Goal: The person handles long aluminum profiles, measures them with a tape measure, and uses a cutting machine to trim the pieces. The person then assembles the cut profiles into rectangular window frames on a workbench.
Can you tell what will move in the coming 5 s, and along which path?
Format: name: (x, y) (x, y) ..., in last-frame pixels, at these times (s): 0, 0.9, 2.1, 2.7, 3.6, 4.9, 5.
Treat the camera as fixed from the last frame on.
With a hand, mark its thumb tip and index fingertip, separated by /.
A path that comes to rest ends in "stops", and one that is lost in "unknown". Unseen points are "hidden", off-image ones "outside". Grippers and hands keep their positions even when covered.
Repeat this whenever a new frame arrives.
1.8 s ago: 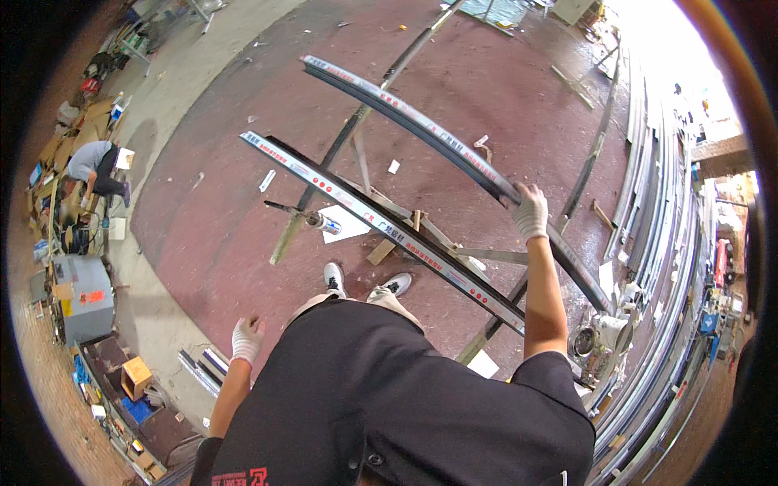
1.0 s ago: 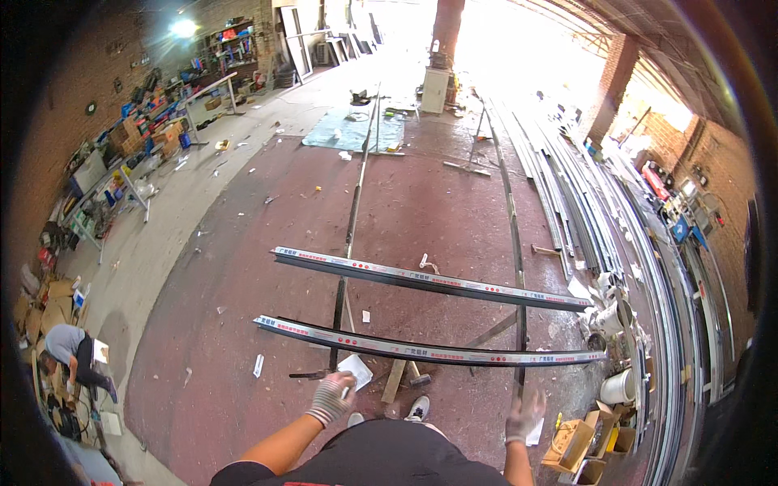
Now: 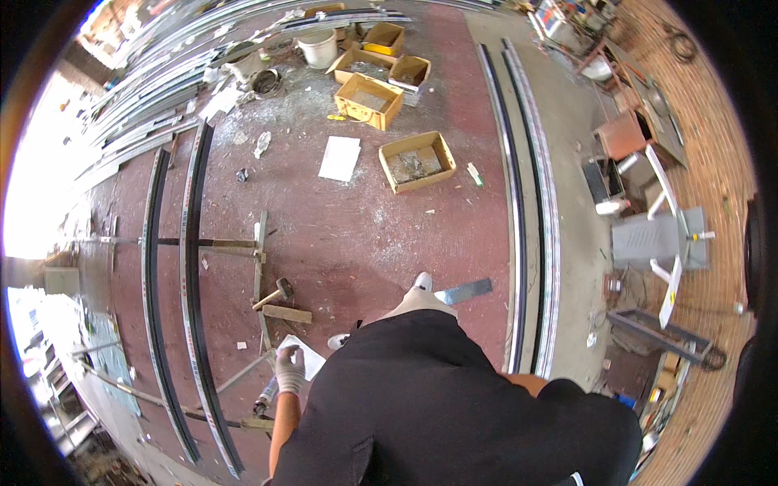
left hand: (301, 351)/(298, 348) (332, 269)/(328, 267) (391, 356)/(393, 364) (412, 390)/(418, 392) (398, 370)/(394, 374) (555, 220)/(544, 221) (566, 209)/(555, 210)
right hand: (518, 365)/(519, 369) (493, 317)/(490, 323) (518, 254)/(524, 257) (423, 252)/(422, 251) (508, 346)/(510, 343) (587, 346)/(582, 349) (597, 342)/(592, 344)

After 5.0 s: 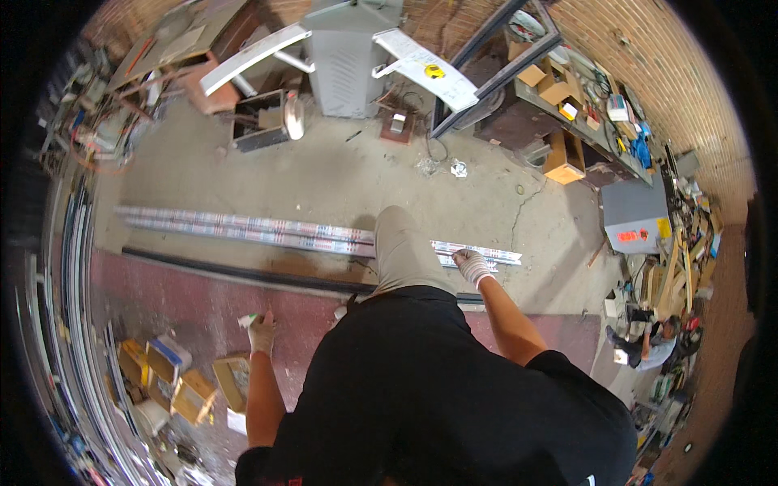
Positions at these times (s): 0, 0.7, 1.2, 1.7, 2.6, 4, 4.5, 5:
black marker pen: (353, 136) (353, 136) (353, 136) (353, 136) (331, 167) (415, 215) (358, 157) (390, 95)
yellow tape measure: (434, 70) (434, 70) (434, 70) hidden hidden (438, 74) (437, 62) (393, 76)
left hand: (271, 313)/(274, 321) (284, 216)/(273, 228) (287, 167)/(275, 166) (276, 166)/(259, 173) (280, 162)/(267, 169) (429, 86)/(444, 80) (430, 77)/(447, 73) (419, 105)/(396, 114)
right hand: (452, 256)/(454, 258) (363, 143)/(363, 146) (369, 158)/(372, 161) (358, 150)/(356, 146) (334, 184)/(339, 184) (403, 233)/(402, 242) (357, 183)/(346, 186) (380, 134)/(372, 138)

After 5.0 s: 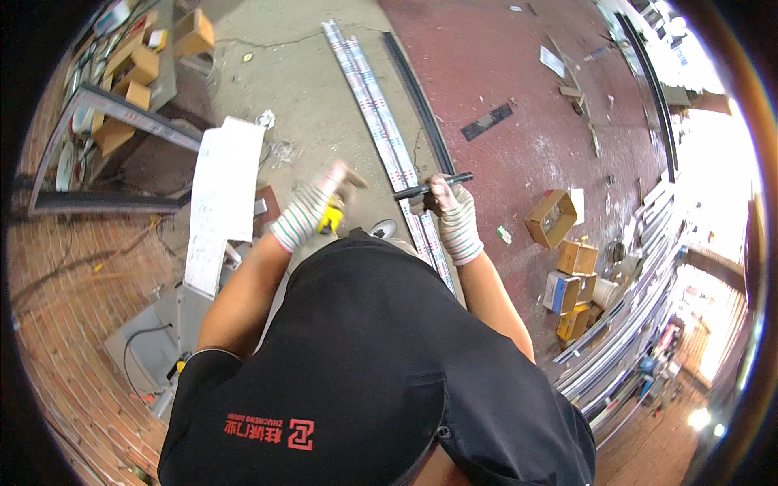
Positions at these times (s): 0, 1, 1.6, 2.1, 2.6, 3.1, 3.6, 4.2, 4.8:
black marker pen: (434, 186) (532, 105) (571, 98) (619, 83) (641, 60) (646, 55) (644, 74) (665, 117) (657, 130)
yellow tape measure: (329, 217) (339, 86) (396, 41) (505, 37) (560, 53) (583, 46) (595, 70) (589, 55) (612, 77)
left hand: (338, 163)/(356, 186) (386, 15)/(382, 30) (478, 4)/(468, 7) (581, 34)/(575, 35) (621, 51)/(613, 50) (628, 48)/(624, 49) (632, 70)/(628, 74) (630, 66)/(624, 68) (640, 81)/(634, 80)
right hand: (437, 180)/(424, 190) (532, 114)/(520, 115) (563, 107)/(561, 111) (606, 89)/(603, 90) (620, 60)/(623, 58) (628, 54)/(631, 55) (628, 74)/(633, 77) (654, 115)/(657, 119) (652, 134)/(655, 139)

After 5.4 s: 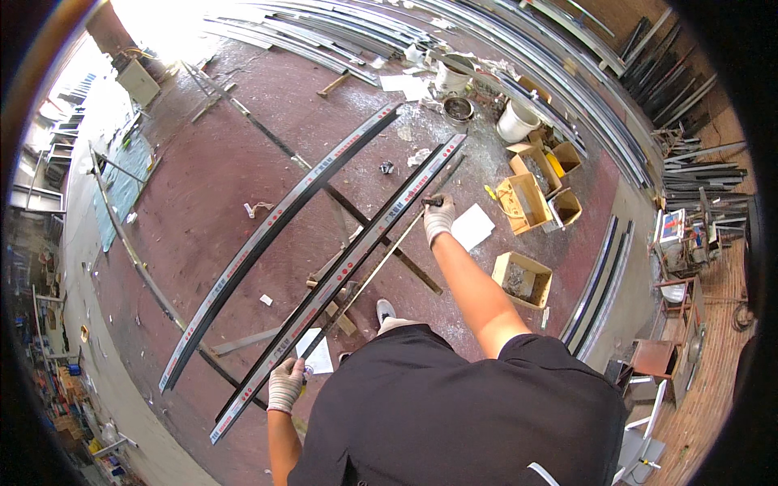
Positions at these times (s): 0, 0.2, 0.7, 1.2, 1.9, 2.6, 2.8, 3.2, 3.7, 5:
black marker pen: (433, 202) (439, 184) (440, 182) (438, 184) (416, 194) (330, 272) (331, 272) (332, 274) (330, 272) (292, 328)
yellow tape measure: (300, 385) (304, 374) (299, 367) (298, 367) (281, 372) hidden hidden hidden hidden (301, 357)
left hand: (302, 360)/(302, 369) (307, 347)/(308, 357) (303, 339)/(303, 350) (300, 342)/(300, 352) (284, 349)/(265, 350) (287, 352)/(268, 349) (288, 352)/(270, 350) (287, 352)/(267, 349) (288, 353)/(269, 352) (260, 341)/(260, 326)
right hand: (428, 202)/(432, 199) (434, 183)/(439, 184) (433, 177)/(439, 178) (431, 178)/(438, 179) (412, 182)/(397, 188) (322, 290)/(322, 287) (323, 288)/(323, 286) (324, 291)/(324, 288) (319, 288)/(320, 284) (286, 348)/(276, 324)

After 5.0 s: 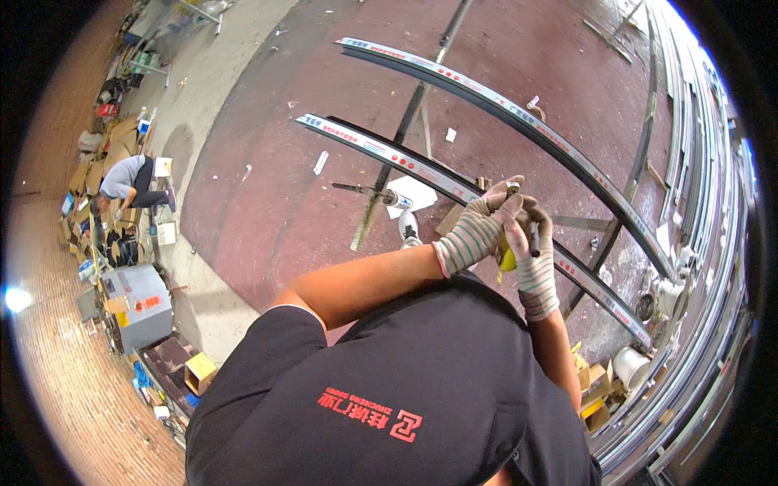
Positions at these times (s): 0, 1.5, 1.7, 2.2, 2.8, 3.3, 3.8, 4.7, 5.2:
black marker pen: (532, 233) (579, 321) (576, 319) (585, 300) (582, 294) (584, 303) (563, 289) (560, 271) (548, 260)
yellow tape measure: (502, 248) (333, 166) (331, 161) (346, 165) (355, 169) (339, 168) (494, 241) (497, 281) (484, 276)
left hand: (514, 195)/(526, 191) (325, 129)/(336, 142) (321, 125)/(335, 133) (347, 134)/(348, 146) (359, 137)/(360, 153) (331, 133)/(343, 143) (503, 227)/(500, 236) (508, 251)/(515, 267) (492, 242)/(502, 264)
right hand: (510, 229)/(525, 208) (573, 310)/(581, 304) (571, 306)/(581, 301) (579, 286)/(592, 284) (581, 282)/(592, 277) (578, 284)/(592, 281) (556, 275)/(571, 272) (553, 256)/(554, 245) (539, 253)/(539, 245)

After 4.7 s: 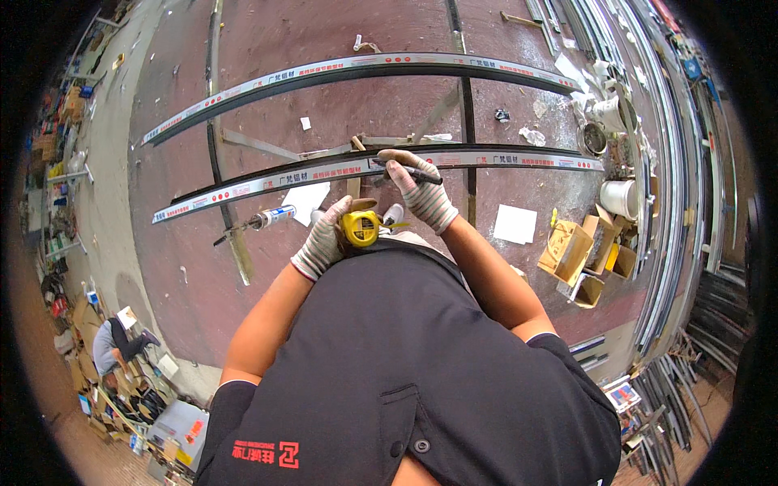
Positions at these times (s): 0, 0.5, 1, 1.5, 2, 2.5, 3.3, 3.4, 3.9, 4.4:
black marker pen: (410, 173) (400, 170) (400, 178) (295, 190) (202, 251) (232, 288) (273, 368) (279, 393) (315, 470) (342, 477)
yellow tape measure: (360, 227) (351, 231) (342, 228) (279, 266) (232, 319) (263, 344) (315, 400) (320, 418) (352, 475) (378, 475)
left hand: (344, 196)/(372, 202) (331, 199)/(364, 207) (339, 196)/(352, 204) (272, 231)/(287, 236) (217, 297)/(227, 297) (249, 326)/(255, 324) (297, 389)/(300, 389) (304, 410)/(307, 410) (332, 477)/(341, 469) (354, 482)/(361, 470)
right hand: (388, 166)/(383, 156) (385, 172)/(380, 165) (384, 180)/(386, 161) (290, 206)/(291, 187) (193, 246)/(201, 243) (220, 292)/(228, 285) (260, 380)/(267, 366) (267, 406)/(273, 392) (311, 480)/(313, 471) (336, 484)/(337, 475)

